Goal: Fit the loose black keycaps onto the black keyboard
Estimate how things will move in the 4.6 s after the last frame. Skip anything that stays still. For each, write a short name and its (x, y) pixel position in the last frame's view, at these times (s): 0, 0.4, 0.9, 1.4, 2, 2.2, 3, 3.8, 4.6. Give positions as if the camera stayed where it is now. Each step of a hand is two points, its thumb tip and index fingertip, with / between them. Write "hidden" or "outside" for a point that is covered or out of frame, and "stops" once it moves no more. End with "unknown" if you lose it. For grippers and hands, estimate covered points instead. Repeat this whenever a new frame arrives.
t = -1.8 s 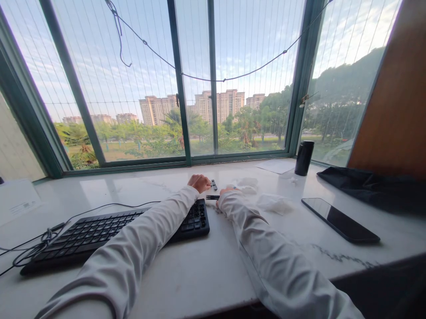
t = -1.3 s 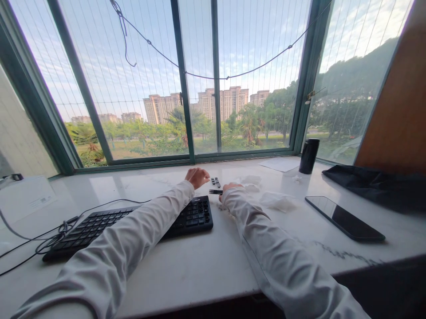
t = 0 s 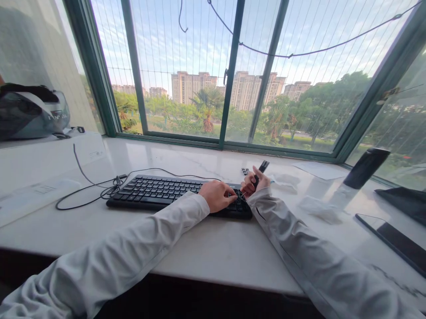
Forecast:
black keycap puller tool: (259, 173) (257, 174) (251, 173) (252, 174) (253, 178) (253, 180) (244, 174) (243, 175) (259, 171)
left hand: (239, 198)/(236, 197) (240, 197)/(236, 198) (240, 198)/(235, 200) (239, 202)/(235, 199) (241, 202)/(234, 199) (240, 202)/(234, 199) (227, 177)/(226, 178) (229, 181)/(230, 178) (225, 177)/(225, 177)
right hand: (253, 164)/(257, 181) (251, 166)/(254, 181) (243, 166)/(250, 181) (243, 166)/(249, 182) (236, 178)/(248, 192) (235, 182)/(246, 196) (232, 179)/(233, 180) (230, 181)/(231, 183) (260, 174)/(258, 176)

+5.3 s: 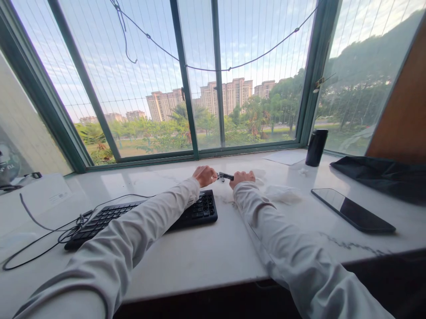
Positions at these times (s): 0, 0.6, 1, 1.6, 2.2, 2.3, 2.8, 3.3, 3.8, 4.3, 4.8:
black keycap puller tool: (227, 176) (227, 177) (227, 177) (225, 173) (228, 166) (225, 168) (225, 176) (222, 177) (218, 177) stops
left hand: (219, 180)/(216, 178) (220, 180)/(216, 180) (220, 180)/(215, 179) (214, 178)/(213, 178) (208, 216)/(207, 208) (208, 216)/(207, 209) (208, 215)/(207, 210) (208, 215)/(208, 210) (207, 215)/(208, 210) (206, 212)/(207, 209) (203, 202)/(203, 204)
right hand: (232, 181)/(235, 181) (232, 181)/(234, 180) (232, 181)/(234, 180) (230, 176)/(231, 178) (216, 160)/(219, 173) (215, 161)/(217, 175) (213, 168)/(217, 183) (211, 169)/(215, 184) (209, 168)/(215, 185) (203, 177)/(214, 189) (205, 177)/(215, 188)

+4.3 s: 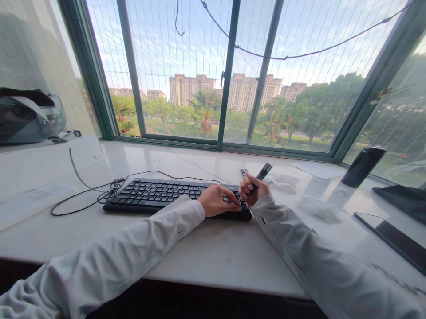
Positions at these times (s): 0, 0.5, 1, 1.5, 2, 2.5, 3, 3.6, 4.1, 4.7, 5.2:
left hand: (242, 209)/(239, 205) (246, 199)/(240, 200) (243, 208)/(238, 205) (239, 207)/(237, 205) stops

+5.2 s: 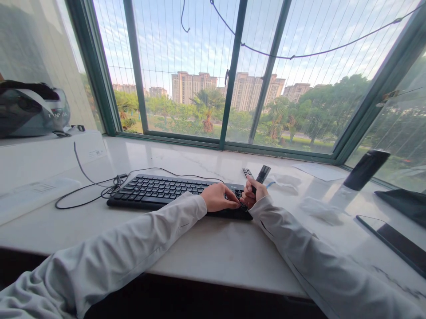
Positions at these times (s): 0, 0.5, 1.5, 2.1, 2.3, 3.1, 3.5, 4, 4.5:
black keycap puller tool: (260, 179) (259, 180) (263, 185) (266, 188) (268, 189) (247, 187) (261, 173) (252, 178) (250, 177)
left hand: (240, 206)/(239, 204) (240, 206)/(239, 203) (243, 207)/(238, 203) (244, 208)/(238, 204) (244, 208)/(238, 204) (234, 181)/(233, 182) (233, 185)/(234, 184) (234, 194)/(237, 194) (234, 193)/(237, 193)
right hand: (246, 172)/(253, 188) (246, 169)/(252, 189) (245, 180)/(255, 200) unknown

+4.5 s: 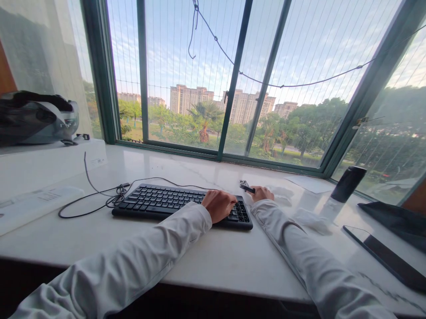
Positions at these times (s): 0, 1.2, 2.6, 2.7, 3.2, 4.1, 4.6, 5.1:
black keycap puller tool: (248, 189) (247, 189) (247, 185) (246, 187) (246, 188) (244, 189) (243, 189) (254, 179)
right hand: (248, 191)/(248, 190) (250, 192)/(248, 191) (248, 188)/(248, 186) (246, 189)/(247, 186) (247, 190)/(248, 190) (247, 190)/(246, 189) (249, 191)/(247, 191) (254, 179)/(254, 179)

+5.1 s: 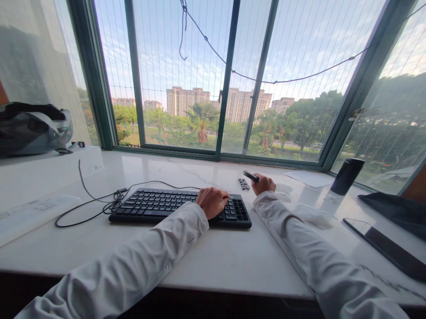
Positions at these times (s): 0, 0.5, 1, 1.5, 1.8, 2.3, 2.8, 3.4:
black keycap puller tool: (252, 177) (257, 175) (249, 178) (245, 179) (245, 179) (246, 180) (241, 181) (245, 180)
left hand: (228, 199)/(230, 198) (230, 198)/(229, 196) (228, 199)/(228, 198) (229, 199)/(229, 198) (229, 199)/(229, 198) (229, 199)/(229, 198) (231, 199)/(228, 198) (228, 190)/(225, 189)
right hand: (252, 177)/(252, 176) (250, 166)/(250, 179) (240, 168)/(243, 183) (235, 172)/(239, 184) (235, 174)/(240, 185) (235, 176)/(239, 186) (231, 174)/(238, 188) (234, 178)/(235, 187)

